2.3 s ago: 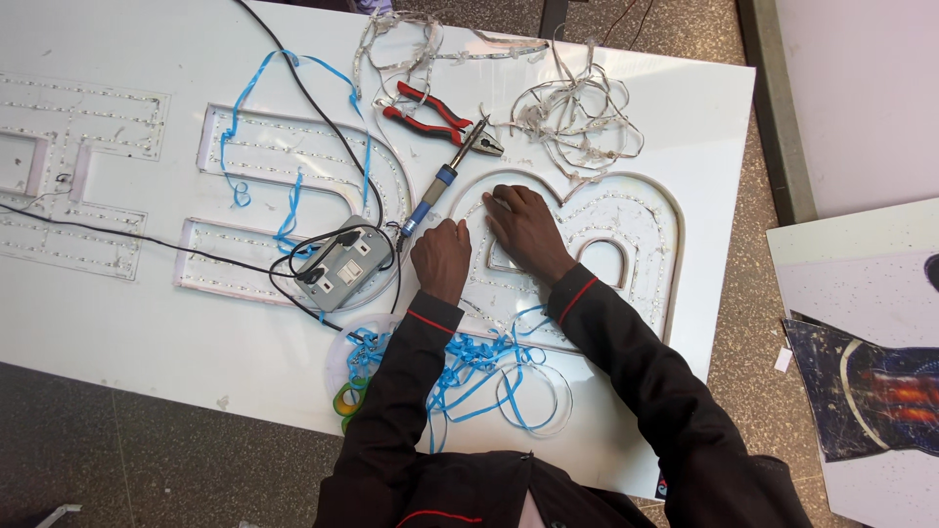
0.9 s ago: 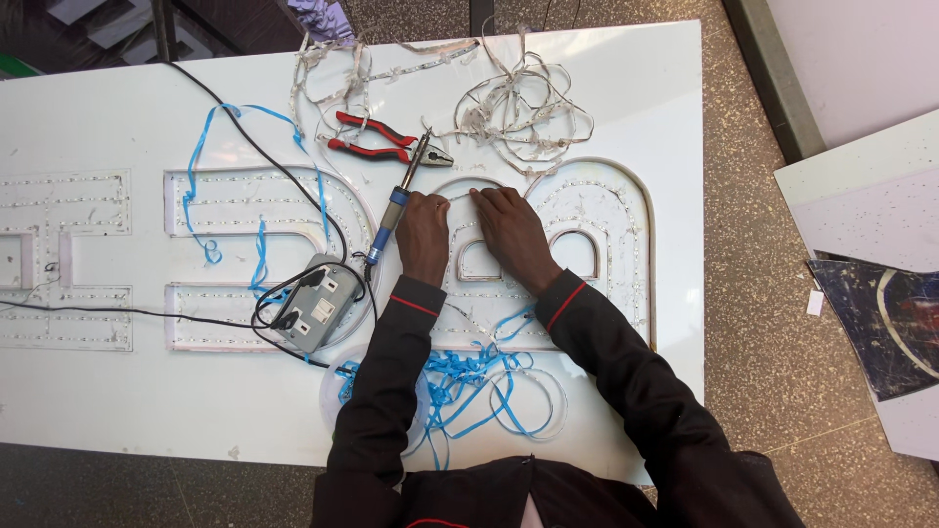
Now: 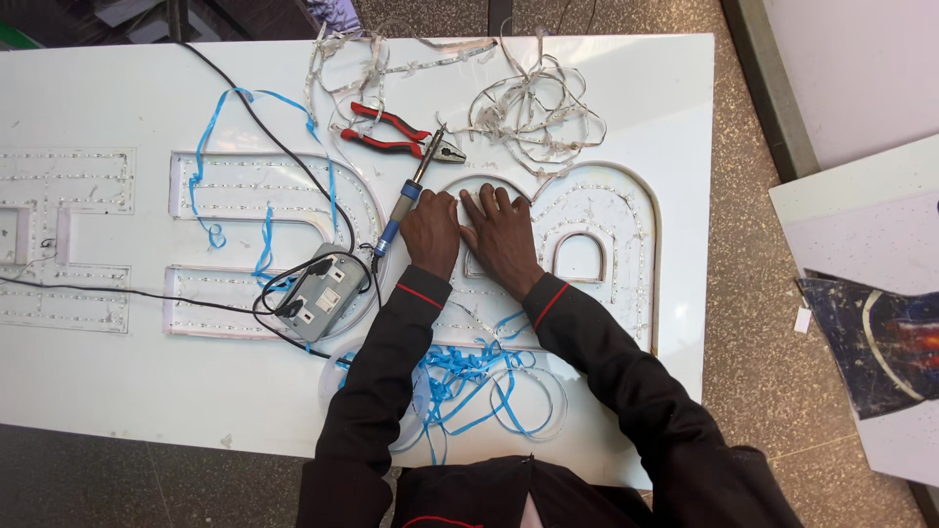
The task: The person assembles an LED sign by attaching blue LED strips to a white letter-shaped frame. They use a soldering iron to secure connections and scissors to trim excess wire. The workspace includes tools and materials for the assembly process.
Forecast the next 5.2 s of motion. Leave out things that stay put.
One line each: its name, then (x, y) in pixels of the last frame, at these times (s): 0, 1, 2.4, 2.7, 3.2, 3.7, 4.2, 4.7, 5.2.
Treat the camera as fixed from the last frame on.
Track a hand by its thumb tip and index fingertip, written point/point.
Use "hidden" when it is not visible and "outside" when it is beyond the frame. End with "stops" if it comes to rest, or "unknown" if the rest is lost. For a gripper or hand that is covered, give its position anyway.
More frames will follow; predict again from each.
white LED strip: (469, 312) (455, 319) (424, 286) (424, 292) (423, 308) (419, 316) (425, 335) (432, 355) (421, 351)
left hand: (453, 199)/(449, 206) (427, 252)/(424, 250) (426, 328)/(422, 298) (430, 332)/(421, 298) (435, 344)/(425, 308) (440, 352)/(427, 316) (443, 374)/(427, 345) (471, 477)/(468, 442) (418, 329)/(426, 330)
right hand: (459, 227)/(464, 194) (438, 243)/(443, 208) (452, 250)/(432, 227) (452, 261)/(428, 237) (454, 273)/(421, 260) (455, 274)/(421, 273) (437, 324)/(432, 311) (419, 331)/(429, 344) (419, 344)/(430, 339)

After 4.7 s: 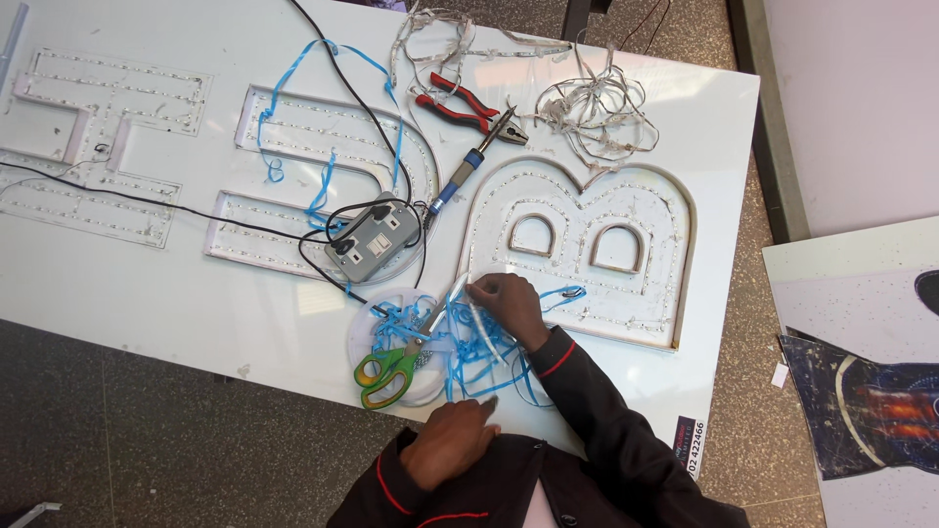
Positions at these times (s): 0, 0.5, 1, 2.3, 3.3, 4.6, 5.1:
white LED strip: (475, 311) (465, 305) (467, 295) (477, 284) (484, 276) (529, 283) (551, 334)
tangled blue backing tape: (477, 340) (477, 340) (477, 340) (477, 340) (477, 340) (521, 331) (543, 352)
left hand: (497, 430)/(495, 400) (467, 282)/(473, 286) (466, 286)/(455, 269) (477, 280)/(475, 279) (477, 271)/(472, 273) (470, 273)/(473, 279) (472, 275)/(478, 278)
right hand: (467, 285)/(473, 301) (466, 297)/(473, 297) (471, 292)/(477, 295) (483, 285)/(488, 287) (493, 274)/(498, 277) (581, 289)/(586, 290) (619, 407)/(621, 416)

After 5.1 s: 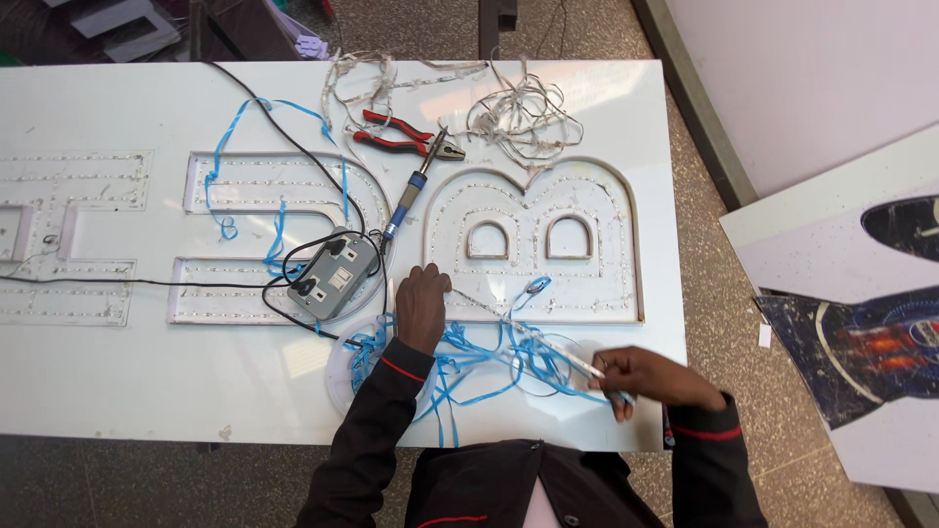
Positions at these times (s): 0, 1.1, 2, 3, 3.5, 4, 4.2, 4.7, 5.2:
white LED strip: (521, 330) (493, 293) (552, 289) (561, 303) (540, 298) (547, 289) (549, 283) (547, 288) (555, 289)
tangled blue backing tape: (514, 346) (537, 334) (545, 341) (561, 345) stops
left hand: (438, 291)/(444, 293) (465, 301)/(466, 311) (516, 397)/(492, 396) (539, 306)/(538, 306) (551, 333)/(559, 323) (539, 302)/(539, 286) (540, 296)/(539, 290) (526, 309)/(537, 293) (533, 309)/(543, 296)
right hand: (595, 384)/(599, 392) (496, 286)/(506, 288) (592, 292)/(609, 317) (624, 302)/(621, 319) (546, 303)/(556, 290) (573, 270)/(567, 280) (565, 265)/(569, 282) (562, 286)/(578, 288) (574, 284)/(587, 294)

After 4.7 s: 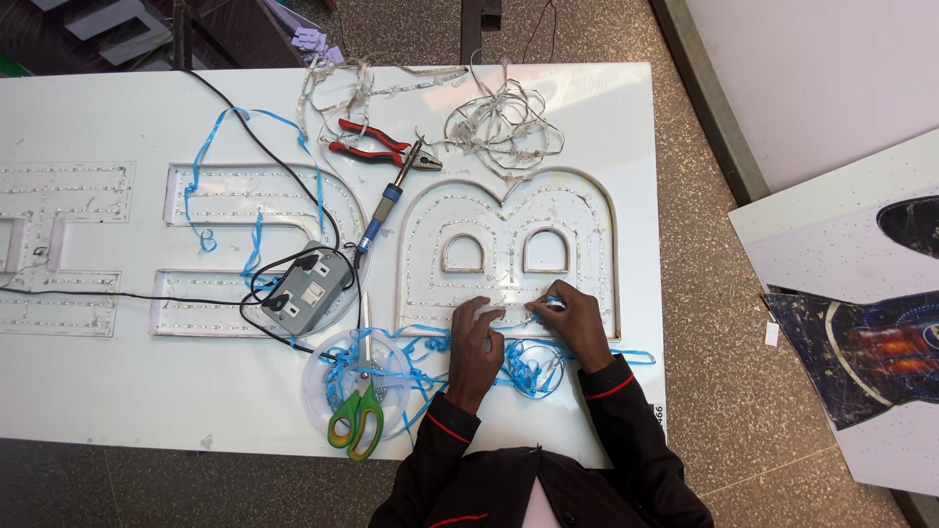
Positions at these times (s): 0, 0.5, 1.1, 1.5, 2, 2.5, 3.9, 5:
white LED strip: (514, 308) (524, 307) (529, 308) (530, 306) (559, 321) (565, 328) (570, 322) (578, 312)
tangled blue backing tape: (527, 364) (540, 358) (543, 362) (543, 361) (586, 355) (597, 354) (605, 358) (578, 362)
left hand: (491, 329)/(502, 313) (499, 328)/(509, 316) (520, 300)/(514, 302) (520, 301)/(516, 303) (534, 314)/(539, 309) (535, 321)/(542, 312) (550, 306)/(552, 304) (573, 306)/(566, 309)
right hand: (528, 306)/(545, 307) (545, 300)/(559, 310) (548, 306)/(560, 319) (550, 304)/(565, 317) (626, 297)/(627, 322) (679, 302)/(681, 316) (735, 317)/(738, 326) (593, 308)/(606, 316)

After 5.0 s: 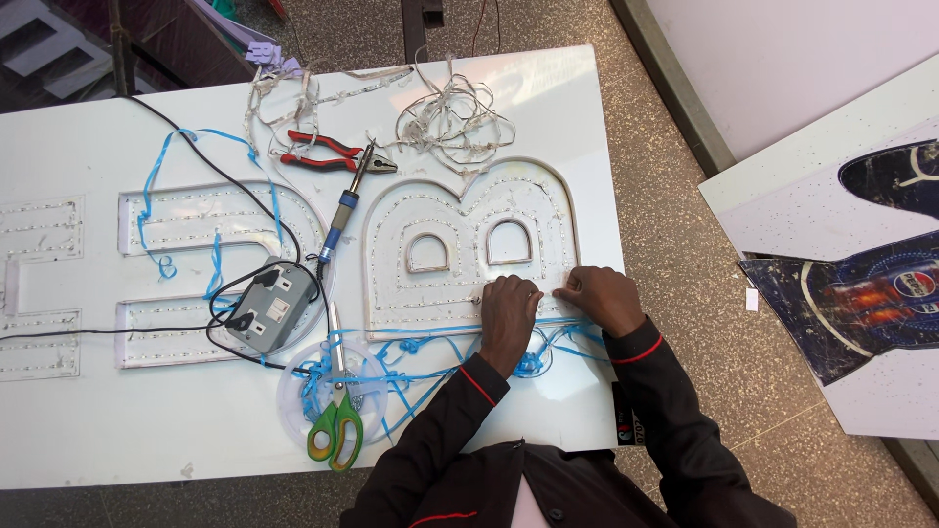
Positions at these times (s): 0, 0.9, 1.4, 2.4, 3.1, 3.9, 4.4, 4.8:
white LED strip: (547, 296) (539, 299) (534, 298) (516, 302) (513, 299) (513, 297) (517, 296) (511, 290)
left hand: (542, 291)/(535, 295) (516, 316)/(520, 295) (520, 319)/(519, 304) (472, 311)/(463, 297) (506, 341)/(464, 301) (478, 325)/(419, 301) (554, 352)/(546, 339) (563, 297)/(559, 296)

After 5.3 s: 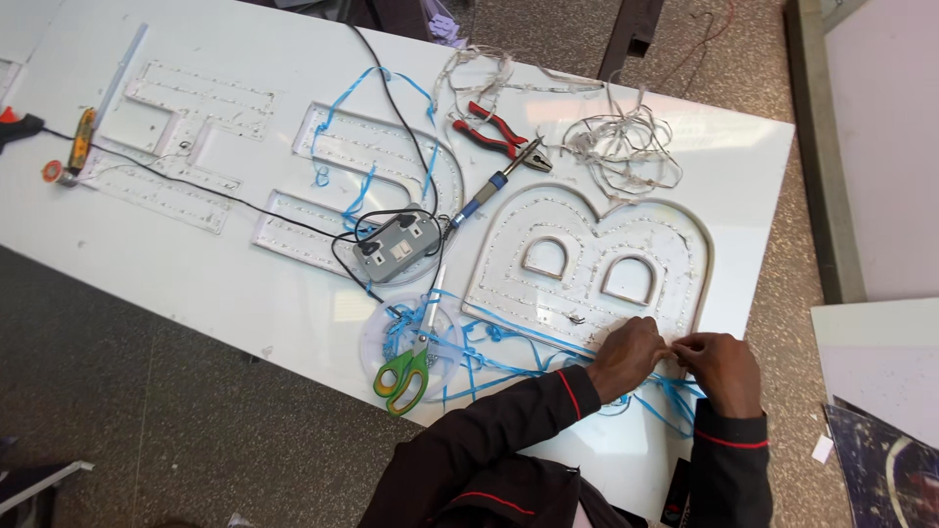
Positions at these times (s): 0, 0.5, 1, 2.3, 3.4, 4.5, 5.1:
green-handled scissors: (418, 351) (418, 351) (418, 351) (418, 351) (460, 385) (396, 460) (626, 394)
white LED strip: (603, 326) (608, 324) (617, 332) stops
left hand: (670, 351)/(658, 355) (665, 349)/(668, 352) (659, 364)/(670, 359) (575, 370)/(578, 360) (467, 390)/(451, 379) (400, 477)/(398, 460) (653, 371)/(679, 370)
right hand: (678, 346)/(677, 344) (679, 340)/(678, 337) (682, 340)/(685, 342) (579, 366)/(575, 353) (457, 411)/(468, 395) (517, 415)/(527, 400) (651, 427)/(622, 425)

